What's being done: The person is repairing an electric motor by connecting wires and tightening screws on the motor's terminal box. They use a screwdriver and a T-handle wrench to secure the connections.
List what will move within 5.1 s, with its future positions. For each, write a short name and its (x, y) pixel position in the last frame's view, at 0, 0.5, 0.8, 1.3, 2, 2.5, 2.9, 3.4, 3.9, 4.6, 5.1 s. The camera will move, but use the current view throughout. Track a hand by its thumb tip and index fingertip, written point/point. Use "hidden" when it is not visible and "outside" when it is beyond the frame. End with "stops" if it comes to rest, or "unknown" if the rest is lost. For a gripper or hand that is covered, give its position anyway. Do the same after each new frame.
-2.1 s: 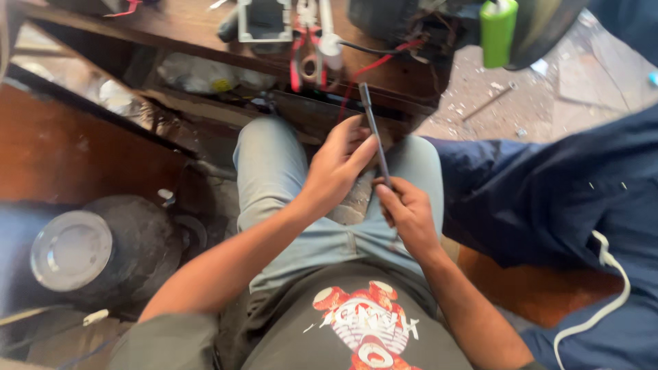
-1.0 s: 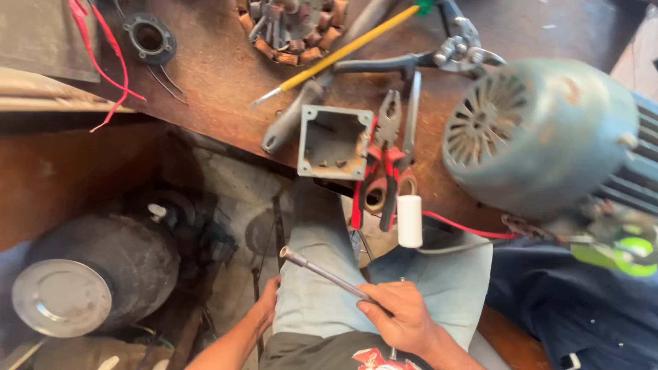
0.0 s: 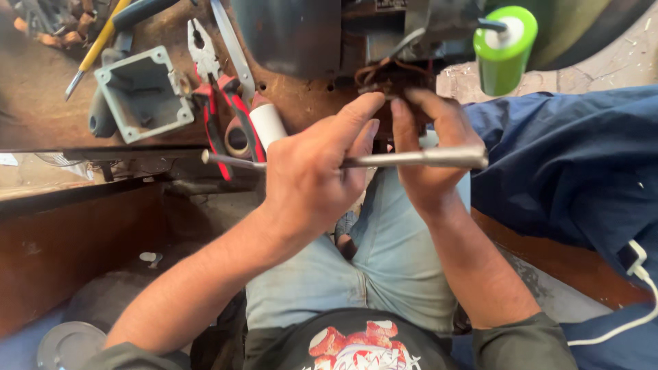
steel T-handle socket wrench: (355, 161) (369, 139) (377, 140) (377, 145) (368, 148) (372, 155) (372, 142) (365, 136) (361, 147) (363, 144) (369, 146)
left hand: (371, 129)/(372, 97) (367, 128)/(374, 79) (374, 120)/(371, 80) (370, 133)/(374, 84) (360, 132)/(376, 82) (369, 123)/(367, 86) (369, 117)/(369, 76) (363, 108)/(362, 84) (368, 121)/(356, 99) (369, 114)/(366, 81) (373, 115)/(367, 80)
right hand: (399, 101)/(414, 93) (399, 115)/(415, 104) (405, 119)/(417, 109) (400, 123)/(415, 111) (393, 121)/(414, 111) (394, 118)/(411, 106) (393, 114)/(412, 104) (398, 114)/(424, 100) (393, 116)/(417, 102) (395, 107)/(412, 94) (411, 115)/(434, 105)

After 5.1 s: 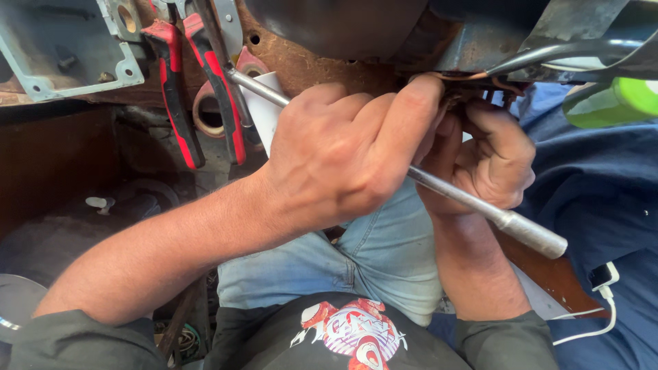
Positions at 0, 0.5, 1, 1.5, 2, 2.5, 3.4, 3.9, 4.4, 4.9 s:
steel T-handle socket wrench: (397, 164) (382, 181) (384, 155) (372, 166) (377, 164) (375, 165) (385, 135) (379, 136) (382, 143) (378, 142)
left hand: (410, 122)/(417, 72) (379, 135)/(422, 86) (373, 123)/(399, 76) (375, 113)/(400, 69) (372, 126)/(401, 71) (376, 130)/(413, 76) (408, 113)/(420, 73) (404, 124)/(428, 69) (403, 142)/(419, 72) (401, 130)/(430, 80)
right hand: (450, 116)/(482, 109) (441, 114)/(470, 112) (428, 109)/(456, 106) (424, 102)/(450, 92) (425, 100)/(453, 93) (443, 101)/(454, 89) (439, 90)/(458, 91) (446, 98)/(438, 104) (465, 91)/(444, 114) (443, 112)/(469, 109)

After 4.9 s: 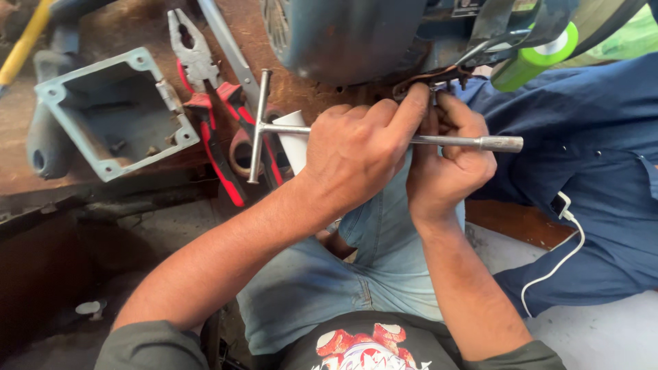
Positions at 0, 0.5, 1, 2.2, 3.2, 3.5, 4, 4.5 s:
steel T-handle socket wrench: (391, 137) (395, 134) (395, 141) (395, 140) (395, 140) (447, 136) (462, 205) (431, 201)
left hand: (403, 124)/(418, 83) (402, 125)/(416, 85) (401, 128)/(415, 86) (396, 133)/(413, 93) (389, 136)/(407, 98) (467, 123)/(483, 96) (496, 169)/(503, 186) (403, 105)/(415, 83)
right hand: (424, 106)/(441, 98) (442, 103)/(441, 99) (422, 104)/(434, 98) (433, 103)/(420, 109) (422, 103)/(427, 105) (444, 150)/(441, 135) (468, 306)/(446, 255) (438, 254)/(444, 233)

